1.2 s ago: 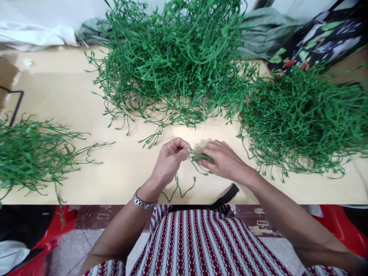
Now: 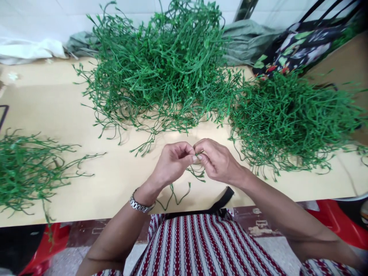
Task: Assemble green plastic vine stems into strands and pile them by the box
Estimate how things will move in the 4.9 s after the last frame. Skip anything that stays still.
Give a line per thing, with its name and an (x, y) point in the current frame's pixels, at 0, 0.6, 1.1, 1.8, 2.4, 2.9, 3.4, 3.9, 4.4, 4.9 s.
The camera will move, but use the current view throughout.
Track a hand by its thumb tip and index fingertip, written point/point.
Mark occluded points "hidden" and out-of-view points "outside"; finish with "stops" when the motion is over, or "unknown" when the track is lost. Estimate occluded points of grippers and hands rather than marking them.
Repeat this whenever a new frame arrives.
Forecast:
small bundle of green plastic sprigs: (197, 156) (197, 154) (196, 159) (195, 152) (228, 197) (228, 163) (228, 138) (206, 155) hidden hidden
thin forked green plastic sprig: (181, 196) (181, 196) (181, 196) (181, 196) (181, 196) (181, 196) (181, 196) (190, 169) hidden hidden
small cluster of curly green sprigs: (197, 173) (197, 173) (197, 173) (197, 173) (197, 173) (190, 166) (222, 139) (208, 147) hidden hidden
branched green plastic vine stem: (148, 142) (148, 142) (148, 142) (148, 142) (148, 142) (148, 142) (148, 142) (148, 142) (152, 133) (143, 136)
left hand: (202, 157)/(196, 159) (197, 160)/(194, 165) (189, 173)/(189, 180) (193, 149)/(189, 150) (153, 197)/(162, 210) unknown
right hand: (199, 156)/(196, 157) (205, 157)/(200, 165) (215, 166)/(213, 178) (185, 157)/(185, 161) (230, 186)/(232, 198) (189, 178)/(183, 161) (224, 144)/(222, 142) (207, 162)/(203, 150) (220, 154)/(212, 145) (239, 139)/(233, 135)

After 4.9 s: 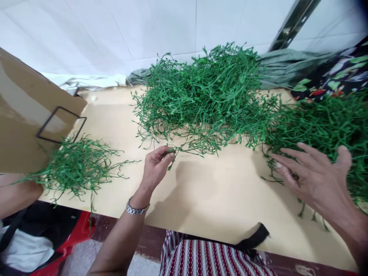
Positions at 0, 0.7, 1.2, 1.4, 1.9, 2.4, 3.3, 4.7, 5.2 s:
branched green plastic vine stem: (193, 146) (193, 146) (193, 146) (194, 145) (194, 143) (194, 147) (177, 214) (218, 198) (214, 198)
branched green plastic vine stem: (175, 150) (203, 156) (181, 161) (161, 166) (151, 157) (141, 167) (115, 170) (208, 162) (132, 113)
left hand: (173, 154)/(175, 156) (159, 169)/(155, 159) (182, 158)/(184, 159) (165, 162)/(166, 164) (150, 154)/(156, 157) (141, 160)/(147, 164) (91, 167)/(103, 168) (213, 149)/(208, 145) (135, 113)/(130, 116)
right hand: (276, 167)/(269, 161) (206, 161)/(208, 165) (196, 166)/(195, 161) (210, 144)/(211, 147) (229, 140)/(221, 134) (255, 129)/(245, 126) (226, 122)/(230, 124) (238, 181)/(231, 181) (235, 186)/(231, 191)

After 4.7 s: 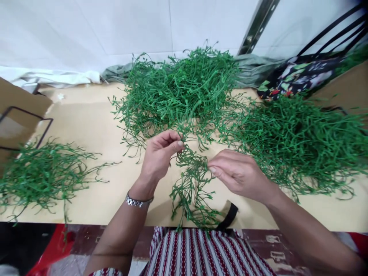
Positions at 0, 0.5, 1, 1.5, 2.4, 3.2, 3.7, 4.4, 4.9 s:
branched green plastic vine stem: (193, 188) (194, 190) (192, 182) (190, 186) (188, 200) (220, 195) (228, 169) (267, 167) (246, 165)
branched green plastic vine stem: (185, 157) (103, 112) (112, 134) (83, 151) (131, 159) (131, 159) (131, 159) hidden hidden
short green plastic vine stem: hidden hidden hidden hidden hidden (180, 186) (176, 162) (185, 170) (176, 212)
left hand: (188, 144)/(183, 140) (106, 113)/(99, 115) (118, 130)/(111, 133) (92, 146)/(80, 149) (180, 177)/(179, 180) (179, 180)/(175, 181) (151, 171)/(156, 160) (176, 173)/(169, 180) (198, 175)/(198, 180)
right hand: (211, 171)/(206, 172) (212, 177)/(210, 181) (213, 165)/(207, 161) (196, 164)/(197, 167) (193, 183)/(188, 186) (225, 171)/(218, 172) (252, 163)/(248, 163) (296, 154)/(289, 151) (262, 162)/(258, 163)

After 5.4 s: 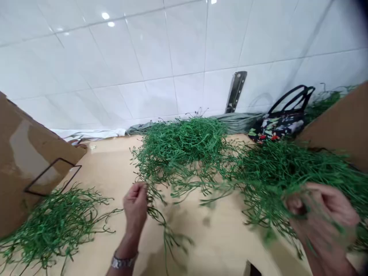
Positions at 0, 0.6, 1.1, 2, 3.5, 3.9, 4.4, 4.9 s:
branched green plastic vine stem: (276, 199) (241, 208) (218, 231) (209, 243) (200, 261) (199, 263) (187, 256) (201, 249)
left hand: (146, 188)/(148, 190) (235, 223)/(235, 216) (217, 214)/(222, 210) (214, 223)/(218, 217) (218, 238)/(217, 239) (209, 234)/(211, 240) (195, 227)/(196, 237) (204, 215)/(207, 221)
right hand: (296, 191)/(301, 190) (247, 204)/(240, 199) (233, 219)/(227, 218) (224, 223)/(215, 217) (217, 237)/(219, 235) (218, 232)/(218, 234) (232, 222)/(235, 228) (205, 226)/(209, 222)

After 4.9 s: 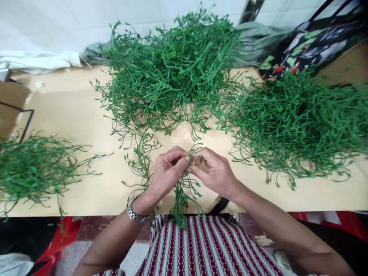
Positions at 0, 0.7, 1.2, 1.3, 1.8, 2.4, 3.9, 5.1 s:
branched green plastic vine stem: (184, 186) (185, 185) (184, 187) (183, 187) (167, 190) (180, 189) (164, 183) (174, 186)
small bundle of green plastic sprigs: (200, 159) (217, 162) (204, 160) (202, 160) (274, 155) (205, 165) (278, 205) (206, 162)
left hand: (190, 158)/(192, 163) (191, 164)/(196, 167) (190, 163)/(195, 161) (189, 163)/(194, 162) (175, 167)/(186, 170) (192, 167)/(191, 155) (182, 162)/(185, 169) (195, 161)/(195, 163)
right hand: (190, 167)/(194, 163) (202, 164)/(198, 160) (202, 163)/(194, 158) (202, 162)/(196, 158) (241, 158)/(241, 162) (197, 167)/(195, 162) (238, 186)/(243, 199) (193, 166)/(193, 166)

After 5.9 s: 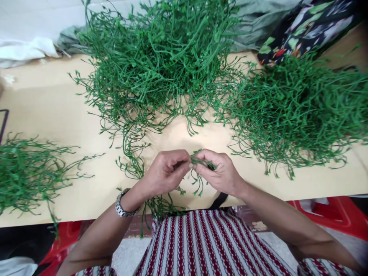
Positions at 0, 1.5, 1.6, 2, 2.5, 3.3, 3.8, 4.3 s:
branched green plastic vine stem: (167, 192) hidden (176, 171) (174, 172) (176, 177) (179, 175) (179, 173) (173, 174)
small bundle of green plastic sprigs: (205, 163) (290, 152) outside hidden hidden hidden hidden hidden
right hand: (194, 166)/(196, 168) (293, 147)/(289, 153) (325, 117)/(323, 121) (275, 144)/(284, 125) (192, 155)/(196, 156) (197, 159)/(191, 157) (195, 160)/(190, 160) (194, 163)/(191, 151)

